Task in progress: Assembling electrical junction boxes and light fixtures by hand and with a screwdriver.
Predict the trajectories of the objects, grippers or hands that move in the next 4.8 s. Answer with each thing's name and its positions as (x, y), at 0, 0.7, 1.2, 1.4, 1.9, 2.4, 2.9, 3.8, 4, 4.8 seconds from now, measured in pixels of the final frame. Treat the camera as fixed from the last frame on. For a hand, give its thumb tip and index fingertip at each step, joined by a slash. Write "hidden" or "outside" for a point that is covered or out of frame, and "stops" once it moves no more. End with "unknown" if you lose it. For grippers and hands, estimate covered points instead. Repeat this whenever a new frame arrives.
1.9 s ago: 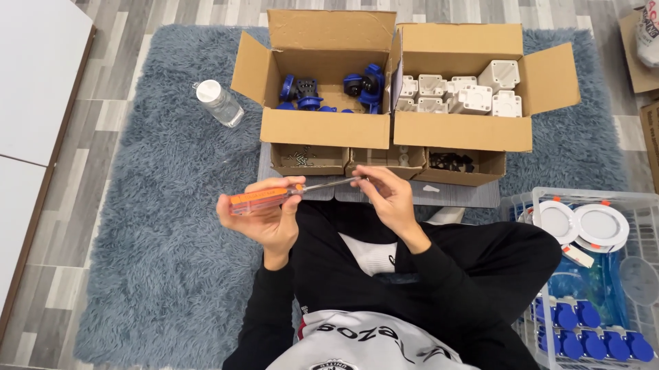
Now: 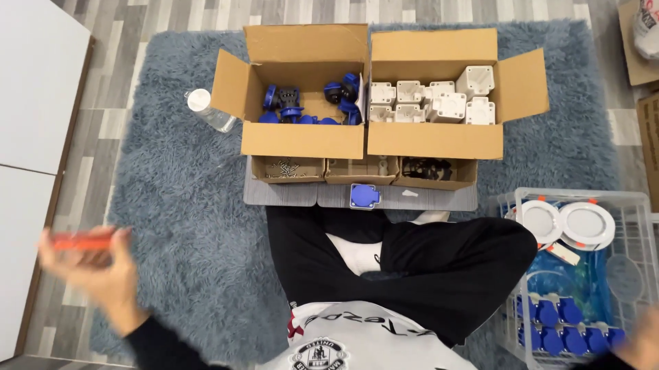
orange-handled screwdriver: (88, 242) (306, 195) (312, 193) (313, 195) (317, 198) (299, 194) (273, 178) (324, 158) (338, 165) (350, 161)
left hand: (123, 234)/(49, 231) (308, 191)/(253, 176) (319, 192)/(262, 178) (320, 192)/(265, 178) (325, 195)/(271, 181) (308, 191)/(248, 180) (290, 176)/(226, 164) (342, 171)/(320, 136) (351, 178)/(346, 149) (344, 153)/(362, 138)

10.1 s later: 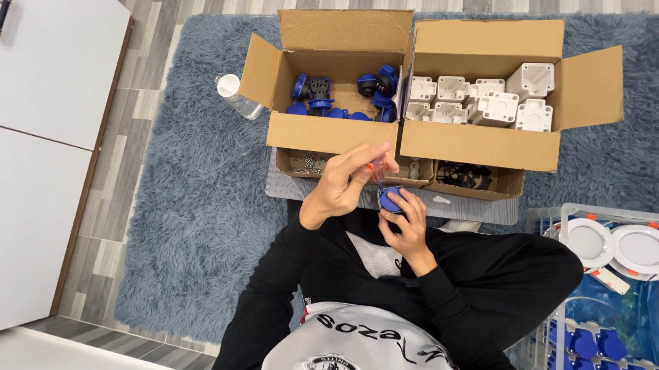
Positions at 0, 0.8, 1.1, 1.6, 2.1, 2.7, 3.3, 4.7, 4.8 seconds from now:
orange-handled screwdriver: (378, 172) (379, 168) (379, 165) (382, 169) (380, 166) (385, 158) (346, 252) (384, 306) (387, 305)
white junction box with blue socket lid: (391, 199) (391, 199) (391, 199) (392, 199) (391, 200) (391, 199) (392, 195) (406, 246) (408, 249)
left hand: (373, 169)/(393, 145) (375, 172)/(390, 144) (381, 170)/(389, 141) (380, 172)/(392, 145) (382, 175)/(390, 143) (396, 173)/(393, 133) (362, 259)/(368, 248) (387, 312)/(398, 308) (390, 309)/(400, 304)
right hand: (381, 211)/(381, 211) (381, 210)/(381, 210) (381, 211)/(381, 210) (380, 210)/(381, 210) (380, 210)/(381, 210) (380, 210)/(381, 209) (380, 212)/(383, 208) (405, 262)/(418, 230) (408, 263)/(420, 230)

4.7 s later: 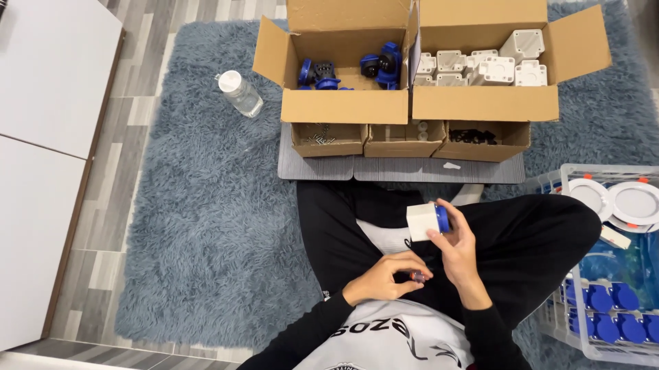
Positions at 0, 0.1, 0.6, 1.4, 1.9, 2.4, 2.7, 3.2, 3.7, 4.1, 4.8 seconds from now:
orange-handled screwdriver: (417, 276) (418, 277) (400, 270) (368, 231) stops
white junction box with blue socket lid: (427, 221) (430, 223) (436, 235) (414, 233) (415, 229) (415, 230) (415, 227) (419, 230) (420, 228) (442, 228) outside
left hand: (417, 286)/(429, 280) (419, 285)/(429, 278) (403, 265)/(410, 252) (409, 252)/(409, 216) (412, 250)/(413, 216) (414, 245)/(414, 216) (412, 241)/(404, 204) (419, 251)/(420, 215) (416, 235)/(416, 212) (432, 241)/(434, 212) (424, 240)/(427, 223)
right hand: (429, 236)/(438, 204) (432, 236)/(439, 205) (432, 240)/(438, 215) (414, 246)/(415, 221) (418, 238)/(417, 214) (426, 238)/(421, 207) (418, 239)/(420, 212) (432, 229)/(423, 211) (424, 243)/(425, 214) (442, 235)/(440, 212) outside

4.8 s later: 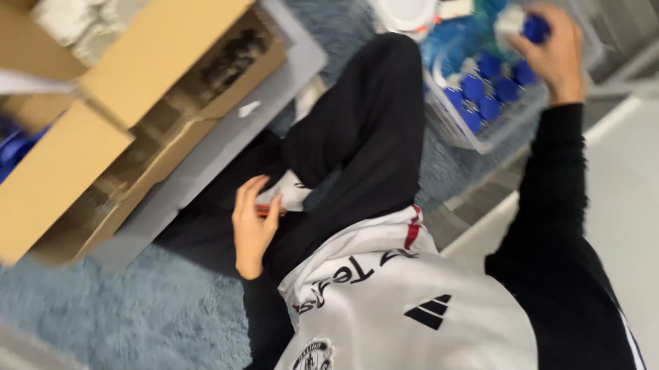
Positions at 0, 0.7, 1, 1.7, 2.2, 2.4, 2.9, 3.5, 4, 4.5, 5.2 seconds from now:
white junction box with blue socket lid: (521, 27) (487, 58) hidden hidden hidden hidden hidden hidden hidden hidden hidden
blue socket with black back: outside outside outside outside outside outside (164, 240) (197, 188) (198, 183) (168, 180) (168, 180)
black rubber gasket: hidden hidden hidden hidden hidden hidden hidden hidden (212, 82) (209, 175) (204, 197)
left hand: (280, 198)/(267, 181) (266, 208)/(255, 190) (154, 216)/(122, 196) (30, 135)/outside outside outside (132, 237)/(146, 220) (226, 186)/(197, 166) (221, 184)/(198, 168) (216, 203)/(188, 194) (193, 213)/(195, 214)
right hand: (513, 43)/(529, 16) (464, 58)/(488, 43) (466, 61)/(493, 42) (421, 61)/(435, 31) (266, 104)/(249, 74) (209, 113)/(192, 79) (184, 87)/(226, 74) (189, 78)/(232, 76) (221, 78)/(214, 66) (232, 161)/(232, 162) (225, 189)/(220, 188)

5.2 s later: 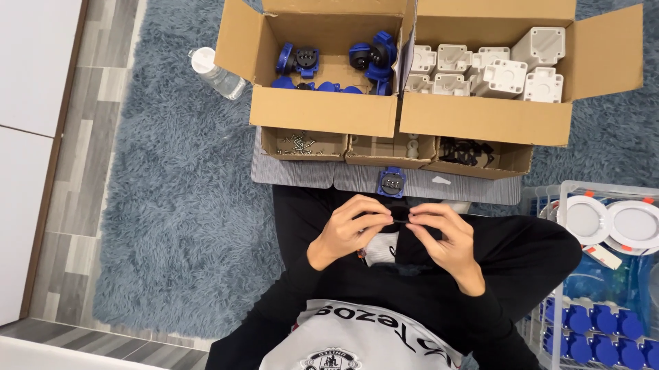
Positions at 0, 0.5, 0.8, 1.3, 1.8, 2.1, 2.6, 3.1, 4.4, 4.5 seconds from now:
blue socket with black back: (391, 183) (391, 183) (394, 186) (397, 194) (399, 192) (398, 197) (392, 188) (392, 191) (367, 240) (366, 238)
black rubber gasket: (399, 214) (393, 206) (394, 190) (397, 190) (398, 190) (398, 195) (393, 187) (392, 190) (364, 239) (363, 236)
white plastic junction box housing: (501, 78) (501, 78) (501, 78) (501, 78) (501, 78) (501, 78) hidden hidden (559, 70) (539, 148)
left hand: (387, 216)/(391, 219) (378, 206)/(384, 209) (379, 194)/(386, 195) (384, 196)/(389, 196) (388, 196)/(390, 198) (386, 206)/(386, 207) (390, 202)/(383, 176) (391, 205)/(383, 178) (367, 248)/(363, 222) (367, 246)/(365, 219)
right hand: (409, 221)/(410, 218) (404, 211)/(405, 209) (405, 199)/(405, 198) (409, 199)/(407, 196) (409, 200)/(407, 200) (407, 206)/(406, 204) (402, 199)/(402, 198) (401, 201)/(400, 202) (546, 81)/(585, 49) (539, 160)/(572, 131)

